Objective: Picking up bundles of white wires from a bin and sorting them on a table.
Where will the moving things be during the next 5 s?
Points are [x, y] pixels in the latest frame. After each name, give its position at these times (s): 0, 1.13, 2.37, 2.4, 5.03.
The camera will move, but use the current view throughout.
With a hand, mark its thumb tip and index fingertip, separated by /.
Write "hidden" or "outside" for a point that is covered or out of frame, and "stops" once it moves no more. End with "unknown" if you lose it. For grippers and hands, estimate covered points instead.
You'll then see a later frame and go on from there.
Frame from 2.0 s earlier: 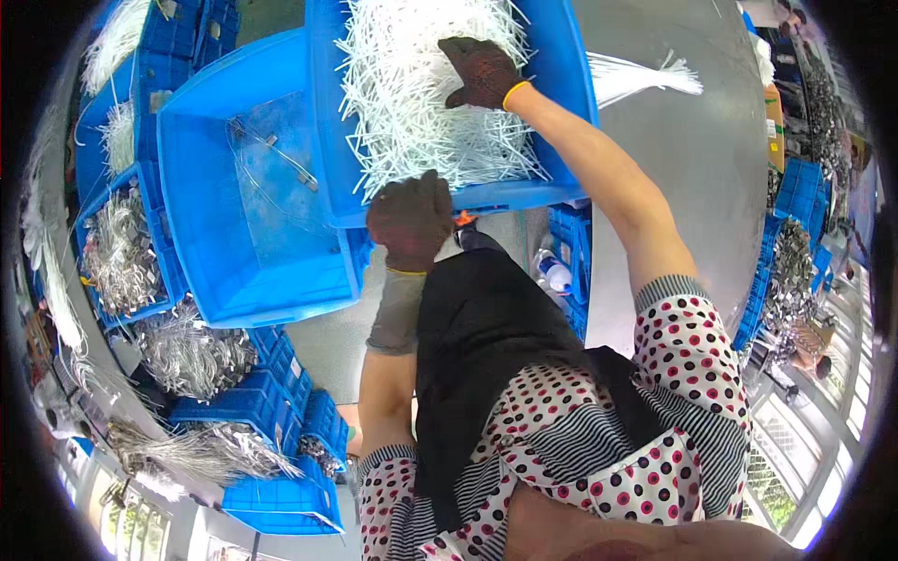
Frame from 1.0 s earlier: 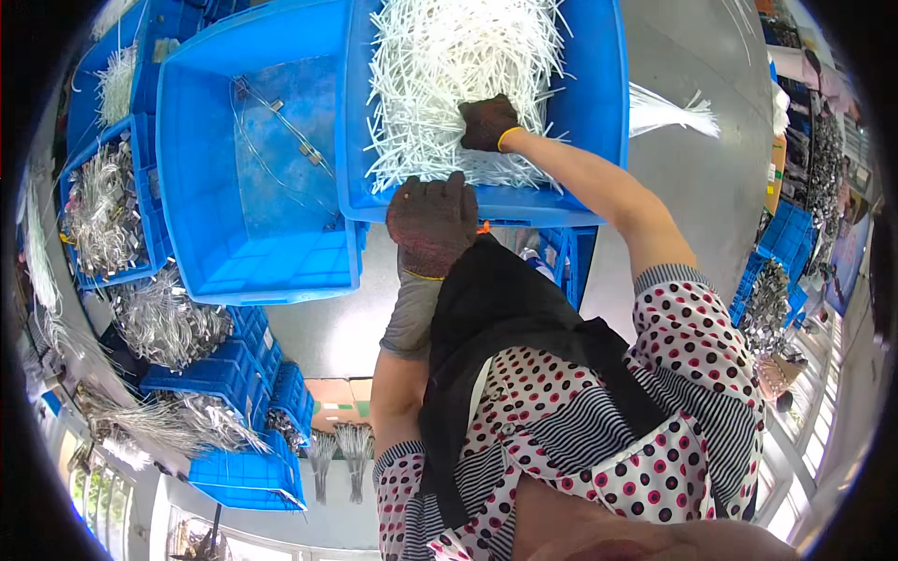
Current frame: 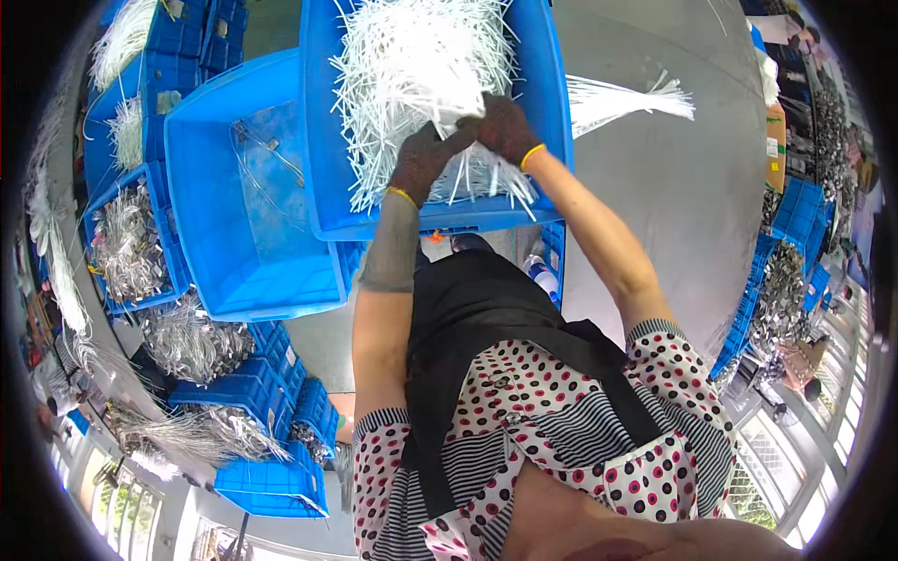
bundle of white wire sleeves: [452, 109] [483, 108] [441, 90] [455, 82] [473, 81]
left hand: [465, 135]/[453, 130] [481, 163]/[465, 148] [454, 121]/[449, 119] [454, 122]/[449, 118] [468, 137]/[454, 129]
right hand: [455, 126]/[474, 103] [454, 84]/[462, 74] [436, 67]/[431, 61] [439, 64]/[434, 59] [456, 75]/[452, 72]

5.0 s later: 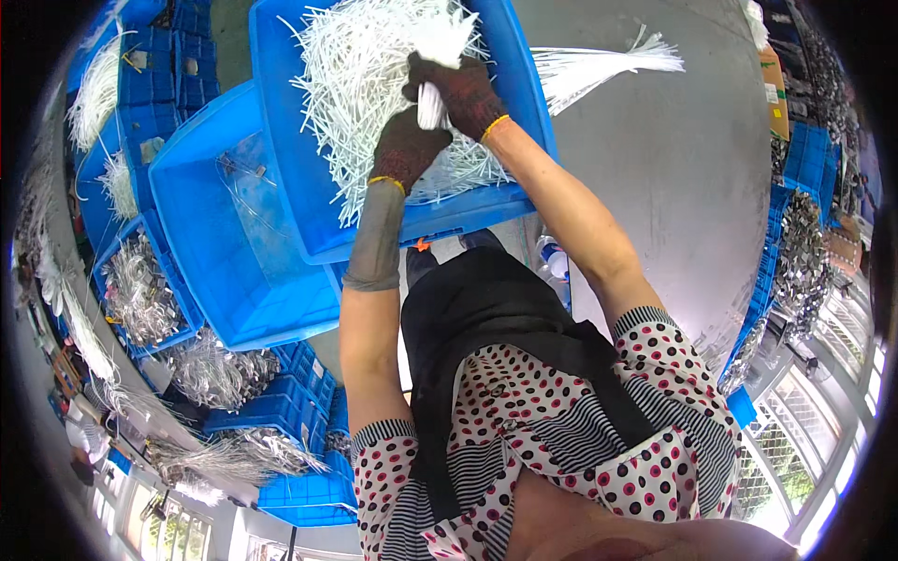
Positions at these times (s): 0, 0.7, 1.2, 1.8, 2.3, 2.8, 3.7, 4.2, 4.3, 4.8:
bundle of white wire sleeves: [438, 73] [464, 61] [447, 74] [420, 106] [350, 99] [398, 89] [442, 142] [351, 110] [395, 98] [383, 111]
left hand: [444, 131]/[431, 125] [482, 119]/[455, 80] [420, 149]/[408, 142] [433, 113]/[440, 98] [357, 80]/[360, 60] [455, 85]/[450, 68] [456, 185]/[476, 180] [415, 129]/[415, 130] [440, 129]/[440, 128] [436, 132]/[427, 110]
right hand: [415, 71]/[412, 68] [447, 52]/[442, 42] outside/[511, 1] [412, 43]/[417, 36] [469, 83]/[450, 96] [435, 104]/[460, 80] [427, 50]/[414, 55] [460, 38]/[452, 30] [422, 71]/[416, 49] [437, 122]/[432, 100]

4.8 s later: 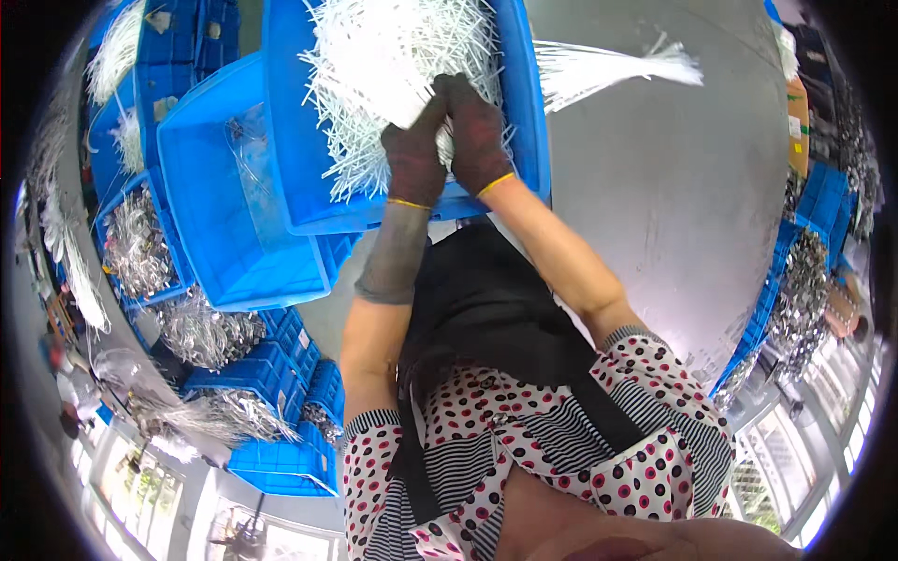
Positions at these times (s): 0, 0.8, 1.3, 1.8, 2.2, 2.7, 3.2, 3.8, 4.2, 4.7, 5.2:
bundle of white wire sleeves: [390, 87] [314, 371] [378, 466] [387, 479] [428, 507] [437, 509] [421, 517] [401, 518] stops
left hand: [439, 114]/[435, 92] [345, 379]/[349, 364] [389, 465]/[389, 458] [392, 479]/[393, 473] [418, 505]/[418, 502] [426, 508]/[427, 504] [413, 514]/[411, 511] [394, 516]/[390, 510] stops
right hand: [439, 103]/[440, 82] [335, 361]/[334, 354] [364, 462]/[367, 458] [383, 488]/[383, 483] [387, 528]/[385, 531] [374, 524]/[376, 526] [386, 525]/[386, 519] [382, 520]/[384, 517] [382, 511]/[384, 516] [386, 518]/[387, 513] [395, 512]/[395, 508]

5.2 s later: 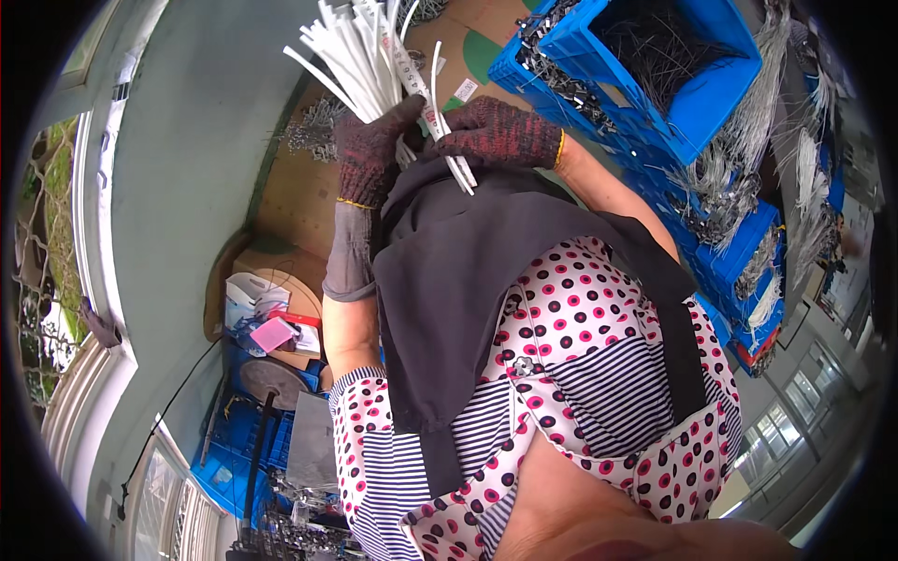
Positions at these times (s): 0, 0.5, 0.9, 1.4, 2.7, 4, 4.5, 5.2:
bundle of white wire sleeves: [362, 70] [369, 68] [376, 75] [376, 69] [362, 66] [349, 26] [201, 115] [222, 131]
white measuring ruler strip: [421, 95] [426, 106] [431, 108] [433, 100] [405, 59] [352, 4] outside outside
left hand: [417, 101]/[415, 104] [415, 88]/[418, 91] [416, 104]/[421, 83] [422, 89]/[422, 83] [430, 89]/[425, 76] [407, 51]/[396, 56] [262, 84]/[273, 82] [261, 114]/[264, 111]
right hand: [441, 153]/[431, 145] [434, 136]/[435, 135] [455, 158]/[439, 145] [472, 174]/[450, 143] [461, 154]/[461, 156] [431, 83]/[420, 92] [351, 22]/[344, 41] outside/[267, 9]

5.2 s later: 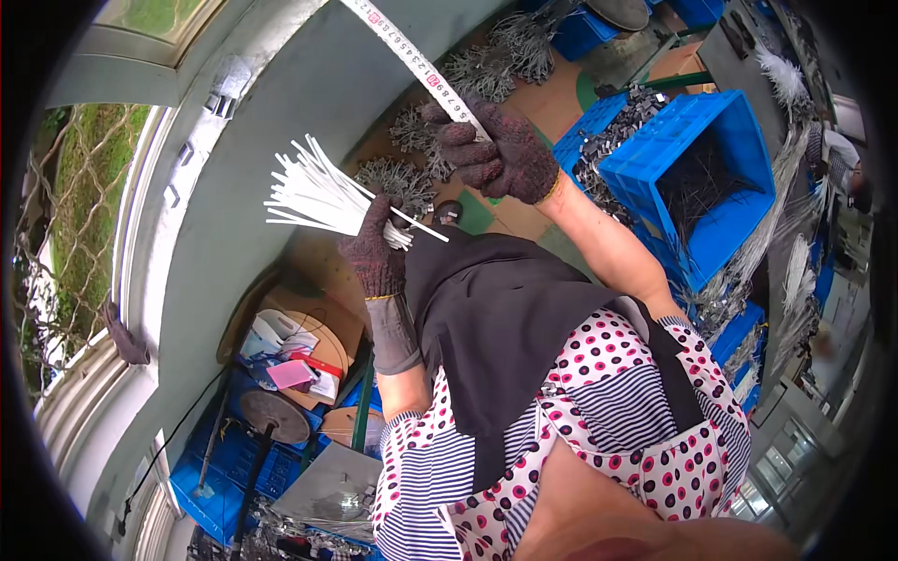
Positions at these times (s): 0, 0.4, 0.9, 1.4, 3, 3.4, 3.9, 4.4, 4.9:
bundle of white wire sleeves: [334, 199] [329, 203] [325, 220] [314, 190] [569, 381] [559, 413] [546, 467] [501, 484] [477, 468]
white measuring ruler strip: [425, 73] [413, 62] [335, 12] hidden hidden hidden hidden hidden hidden
thin wire with metal end piece: hidden hidden hidden hidden hidden hidden hidden [459, 490] [482, 493]
left hand: [380, 199]/[377, 193] [380, 203]/[375, 195] [379, 223]/[373, 214] [370, 195]/[358, 180] [546, 358]/[544, 350] [551, 402]/[547, 394] [531, 459]/[529, 456] [500, 474]/[496, 471] [486, 457]/[479, 452]
right hand: [476, 97]/[430, 118] [470, 93]/[422, 110] outside outside [586, 390]/[591, 386] [549, 446]/[543, 446] [459, 481]/[458, 469] [462, 474]/[461, 464] [492, 461]/[489, 456]

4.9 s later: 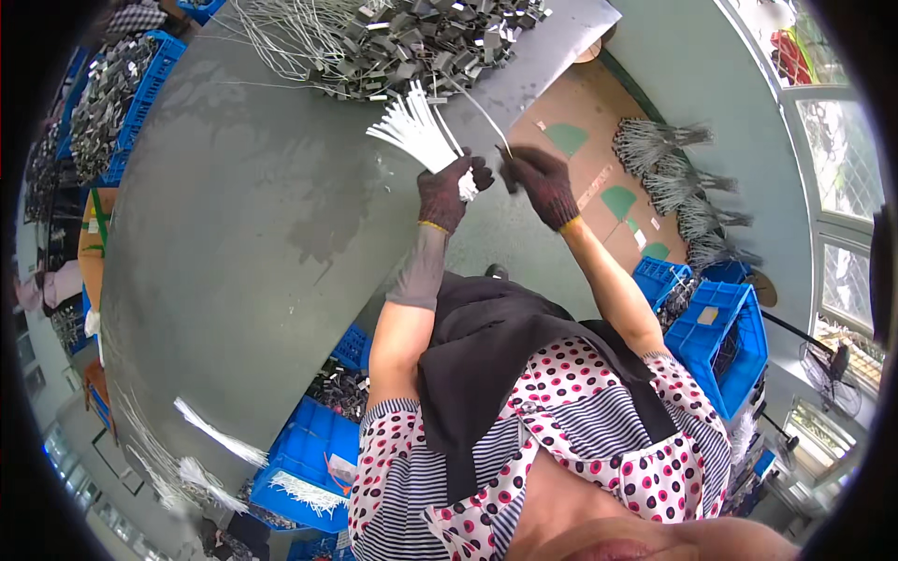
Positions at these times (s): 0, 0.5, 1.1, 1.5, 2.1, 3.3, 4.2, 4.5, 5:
bundle of white wire sleeves: [425, 139] [407, 163] [299, 222] [267, 222] [334, 168] [357, 248] [400, 160] [357, 172] [334, 203]
thin wire with metal end piece: [484, 115] [530, 241] [460, 248] [426, 239] [303, 156] [256, 152] stops
thin wire with metal end piece: hidden hidden hidden hidden hidden hidden [481, 230] [483, 245] [477, 249]
left hand: [468, 158]/[468, 152] [452, 165]/[455, 158] [328, 196]/[329, 184] [290, 194]/[293, 187] [381, 172]/[381, 173] [390, 289]/[398, 280] [435, 174]/[439, 169] [396, 172]/[398, 163] [374, 197]/[377, 189]
right hand: [513, 160]/[505, 160] [588, 324]/[585, 328] [581, 318]/[584, 327] [564, 302]/[569, 310] [420, 173]/[429, 175] [403, 76]/[400, 63] [541, 303]/[537, 298] [571, 336]/[567, 334] [577, 309]/[576, 305]

